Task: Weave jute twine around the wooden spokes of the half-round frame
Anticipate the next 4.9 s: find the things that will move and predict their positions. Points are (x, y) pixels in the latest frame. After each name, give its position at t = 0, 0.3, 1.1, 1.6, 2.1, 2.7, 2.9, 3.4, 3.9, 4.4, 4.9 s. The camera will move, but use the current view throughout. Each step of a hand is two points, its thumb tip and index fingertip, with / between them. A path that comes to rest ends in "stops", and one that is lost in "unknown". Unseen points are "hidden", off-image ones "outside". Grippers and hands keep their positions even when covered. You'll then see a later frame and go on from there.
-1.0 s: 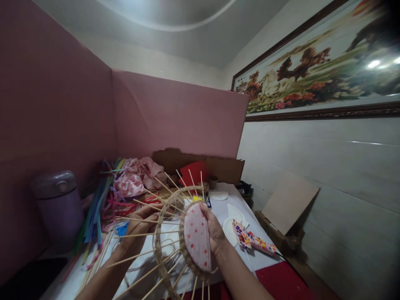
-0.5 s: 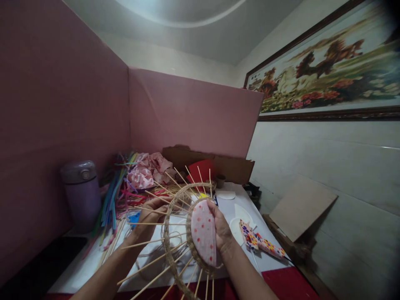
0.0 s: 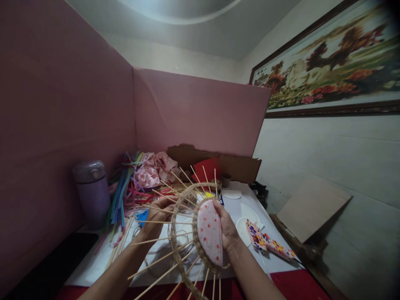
half-round spoked frame with polka-dot fabric: (202, 234) (203, 235) (204, 234) (204, 234) (213, 228) (217, 228) (217, 227) (217, 227) (219, 225) (223, 226) (223, 226)
jute twine strand: (171, 203) (170, 204) (172, 205) (174, 204) (173, 207) (170, 220) (169, 219) (174, 234) (172, 221) (168, 220) (168, 219)
left hand: (179, 206)/(182, 199) (178, 206)/(181, 201) (181, 205)/(184, 201) (181, 205)/(183, 202) (177, 201)/(183, 203) (180, 210)/(181, 211) (178, 206)/(179, 209) (184, 212)/(185, 219) (181, 208)/(182, 211) (168, 190)/(176, 212) (176, 202)/(169, 214)

